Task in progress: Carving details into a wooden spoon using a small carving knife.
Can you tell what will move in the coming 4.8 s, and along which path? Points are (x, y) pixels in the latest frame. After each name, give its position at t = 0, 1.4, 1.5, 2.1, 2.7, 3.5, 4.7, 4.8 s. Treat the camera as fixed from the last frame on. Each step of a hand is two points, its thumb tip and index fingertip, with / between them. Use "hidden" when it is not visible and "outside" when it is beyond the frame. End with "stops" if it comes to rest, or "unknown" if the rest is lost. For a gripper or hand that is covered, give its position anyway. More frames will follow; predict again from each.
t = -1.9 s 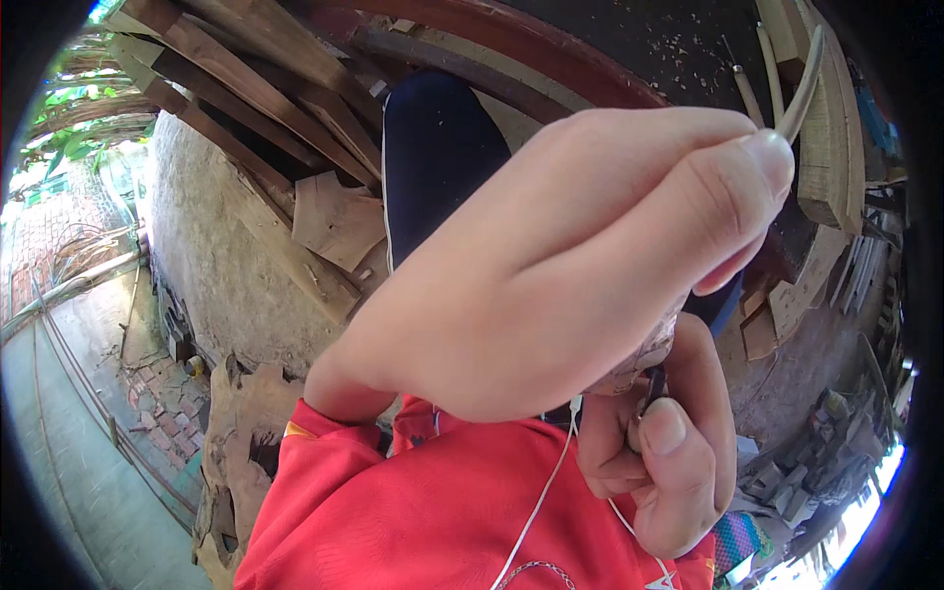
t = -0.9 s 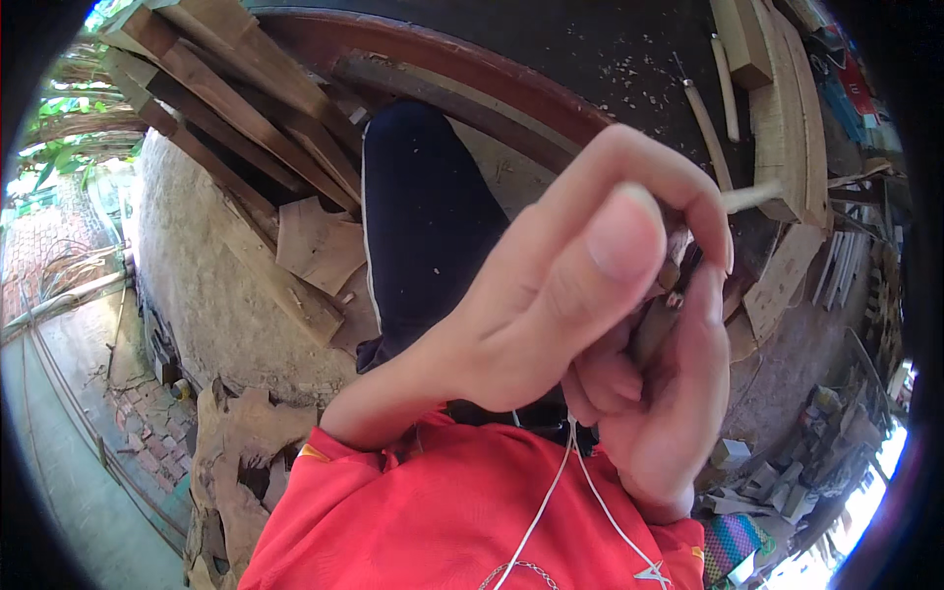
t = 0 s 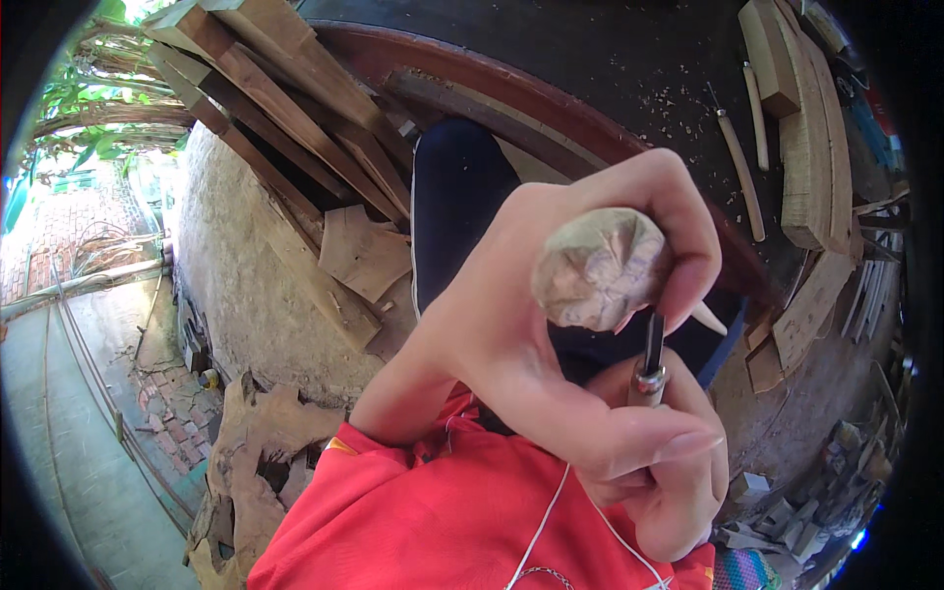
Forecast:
carved wooden spoon: (602, 270) (700, 303) (680, 299) (692, 293) (690, 299) (692, 303) (683, 359) (682, 358)
small carving knife: (649, 378) (632, 394) (625, 389) (629, 394) hidden hidden hidden hidden
left hand: (675, 444)/(673, 292) (579, 97)/(696, 187) (617, 118)/(715, 204) (639, 150)/(718, 225) (660, 177)/(723, 239) (673, 227)/(719, 262) (668, 476)/(734, 345) (669, 480)/(735, 348)
right hand: (674, 397)/(600, 410) (717, 326)/(655, 268) (671, 340)/(617, 269) (686, 353)/(643, 283) (677, 336)/(620, 282) (669, 326)/(616, 288) (656, 411)/(626, 343) (667, 412)/(633, 336)

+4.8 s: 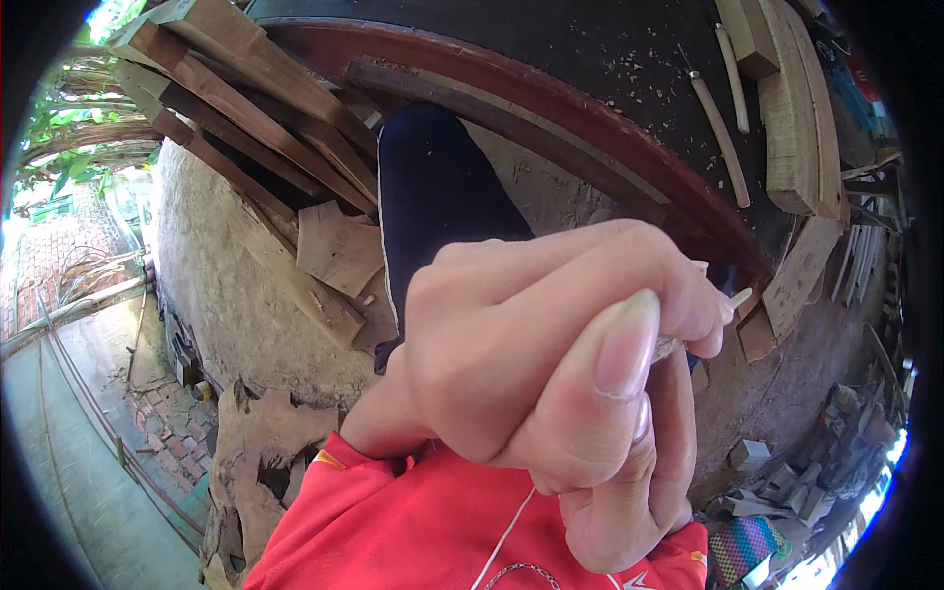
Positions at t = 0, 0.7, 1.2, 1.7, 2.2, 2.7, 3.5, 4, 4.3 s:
carved wooden spoon: (665, 347) (721, 336) (821, 233) hidden hidden hidden hidden hidden (758, 355)
left hand: (645, 513)/(727, 327) (653, 522)/(734, 321) (615, 585)/(740, 285) unknown
right hand: (654, 400)/(613, 316) (636, 455)/(584, 346) (606, 453)/(551, 347) (659, 410)/(597, 318) (656, 404)/(595, 314) (596, 417)/(526, 323) (570, 411)/(506, 325) (665, 397)/(604, 317) (674, 386)/(614, 317)

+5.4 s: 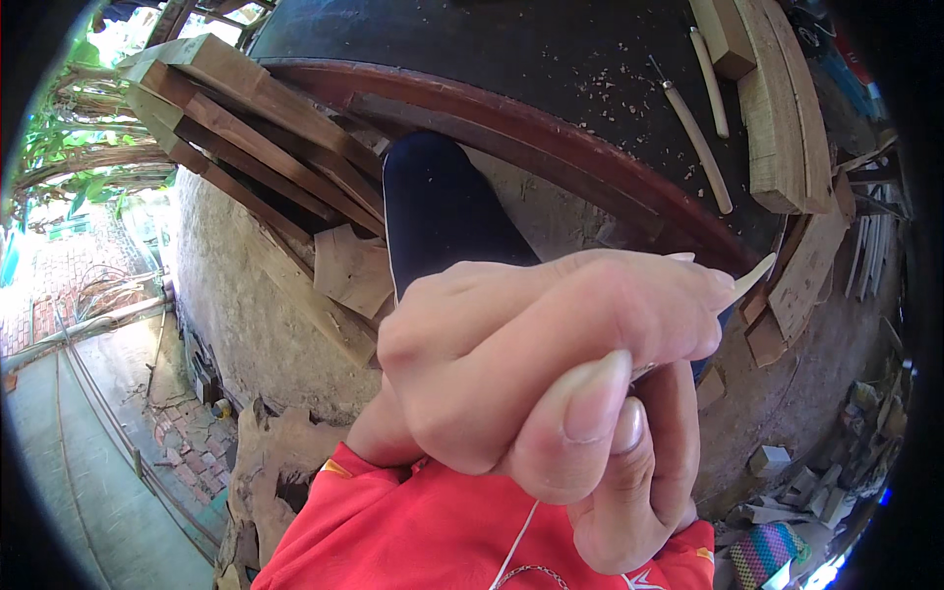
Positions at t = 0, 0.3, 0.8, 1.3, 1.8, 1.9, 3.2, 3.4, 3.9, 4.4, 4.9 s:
carved wooden spoon: (752, 276) (736, 295) (521, 270) (683, 224) (666, 206) (677, 223) (688, 330) (698, 344) (708, 347) (686, 347) (669, 349)
small carving knife: hidden hidden (739, 438) (668, 400) (735, 389) (755, 384) (686, 379) (682, 381) (683, 385) (675, 386) (671, 366)
left hand: (460, 313)/(631, 294) (448, 249)/(610, 268) (426, 78)/(588, 262) (729, 318)/(712, 198) (709, 379)/(694, 173) (690, 421)/(691, 127) (750, 513)/(714, 160) (750, 530)/(751, 177) (773, 507)/(782, 200) (738, 459)/(756, 230) (702, 440)/(745, 264)
right hand: (647, 411)/(609, 309) (650, 399)/(605, 306) (656, 416)/(697, 341) (591, 386)/(612, 380) (670, 387)/(671, 310) (754, 396)/(741, 264) (741, 351)/(668, 182) (742, 350)/(668, 181) (722, 348)/(663, 181) (669, 380)/(644, 226) (643, 394)/(627, 253)

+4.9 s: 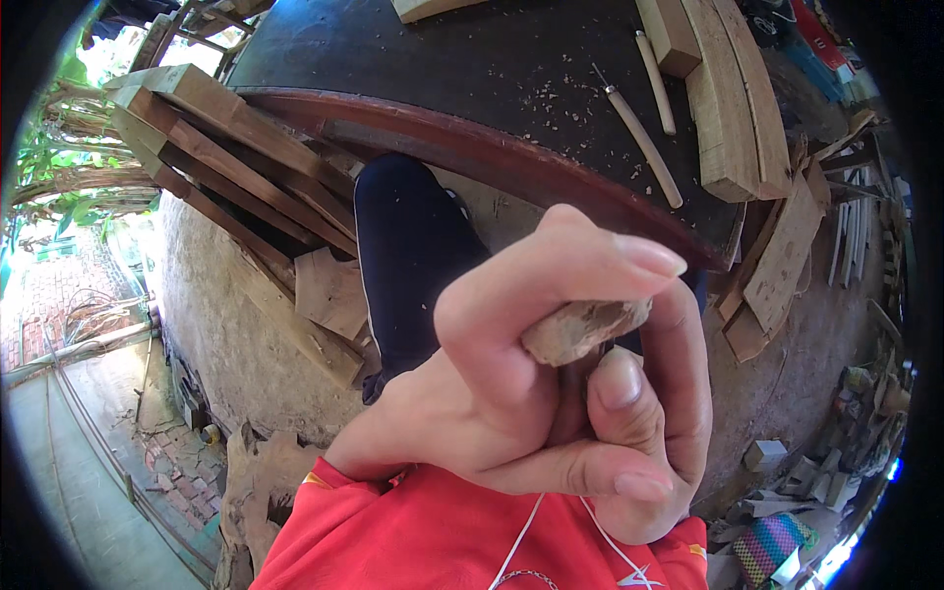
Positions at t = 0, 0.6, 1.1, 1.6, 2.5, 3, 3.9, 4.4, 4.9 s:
carved wooden spoon: (584, 329) (580, 356) (609, 314) (583, 351) (601, 296) (563, 309) (565, 376) stops
left hand: (632, 418)/(660, 241) (576, 426)/(670, 264) (520, 408)/(657, 215) (546, 481)/(678, 279) (552, 414)/(640, 201) (528, 385)/(586, 225) (539, 429)/(619, 282) (553, 412)/(645, 296) (542, 436)/(635, 287)
right hand: (577, 380)/(551, 247) (579, 360)/(532, 233) (633, 361)/(624, 237) (635, 385)/(635, 233) (643, 348)/(626, 208) (612, 340)/(586, 211) (607, 398)/(570, 274) (603, 371)/(563, 275) (609, 388)/(578, 275)

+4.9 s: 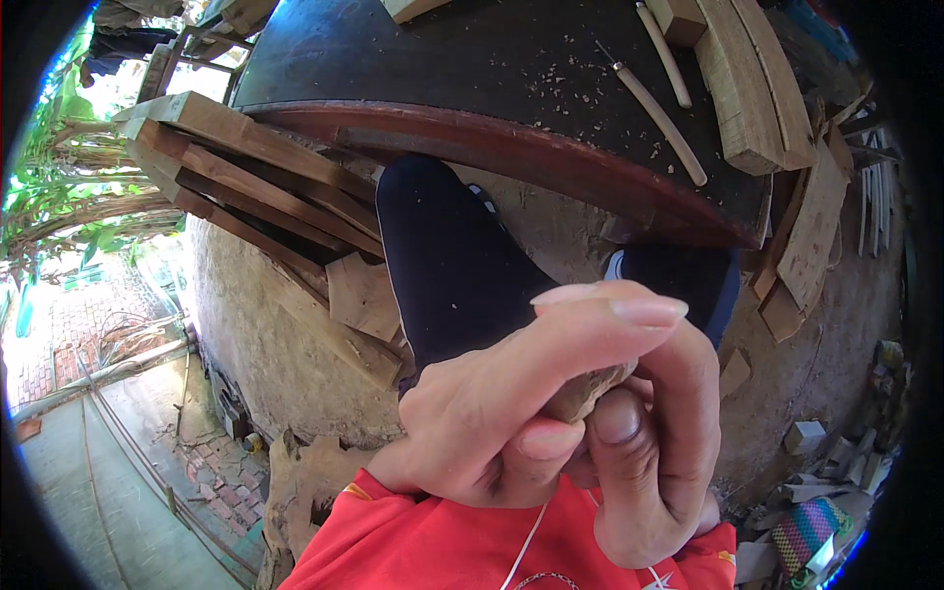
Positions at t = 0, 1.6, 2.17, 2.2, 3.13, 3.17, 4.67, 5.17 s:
carved wooden spoon: (587, 391) (615, 395) (611, 387) (612, 387) (618, 410) (619, 409) (712, 323) (716, 313)
left hand: (556, 453)/(657, 281) (584, 497)/(665, 280) (570, 502)/(648, 293) (569, 501)/(647, 293) (550, 525)/(629, 307) (549, 529)/(629, 309) (635, 358)/(692, 248) (703, 354)/(661, 234)
right hand: (635, 392)/(598, 269) (643, 420)/(635, 275) (653, 390)/(637, 251) (650, 387)/(632, 257) (635, 404)/(611, 331) (633, 408)/(606, 340) (715, 368)/(704, 265) (709, 388)/(709, 289)

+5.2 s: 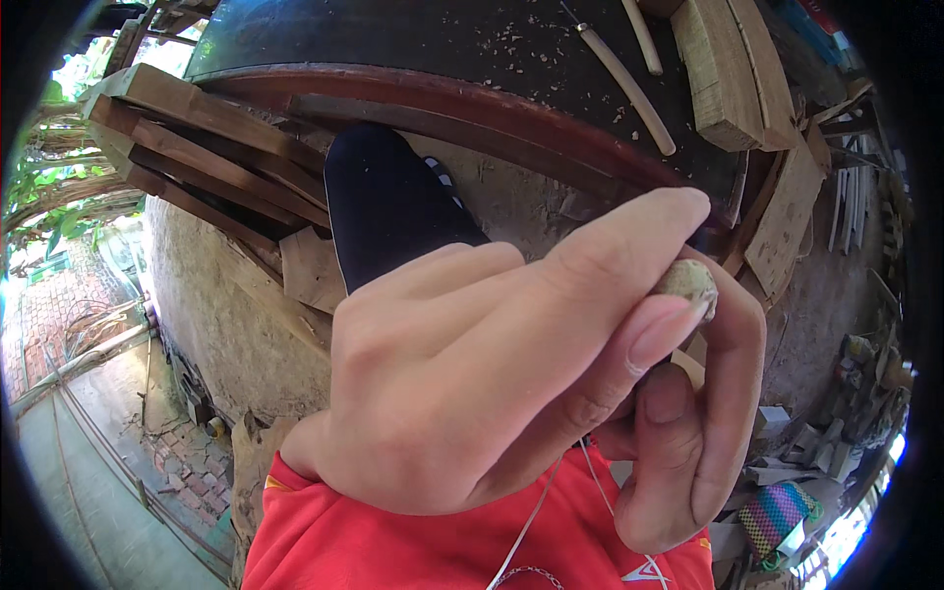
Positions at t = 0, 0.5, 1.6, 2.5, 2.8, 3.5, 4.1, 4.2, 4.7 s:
carved wooden spoon: (689, 286) (676, 275) (655, 283) (663, 271) (672, 275) (668, 278) (666, 302) (667, 297) (562, 350)
small carving knife: (658, 364) (656, 356) hidden hidden hidden hidden (706, 338) (711, 330) (703, 259)
left hand: (675, 337)/(620, 195) (674, 310)/(635, 201) (653, 310)/(622, 230) (668, 294)/(643, 207) (674, 292)/(644, 210) (671, 299)/(636, 209) (640, 308)/(644, 217) (624, 303)/(632, 228) (624, 484)/(642, 157)
right hand: (677, 377)/(677, 263) (688, 354)/(662, 260) (666, 356)/(653, 273) (661, 348)/(650, 274) (663, 348)/(654, 279) (658, 340)/(646, 271) (656, 348)/(641, 264) (663, 327)/(643, 264) (683, 264)/(595, 219)

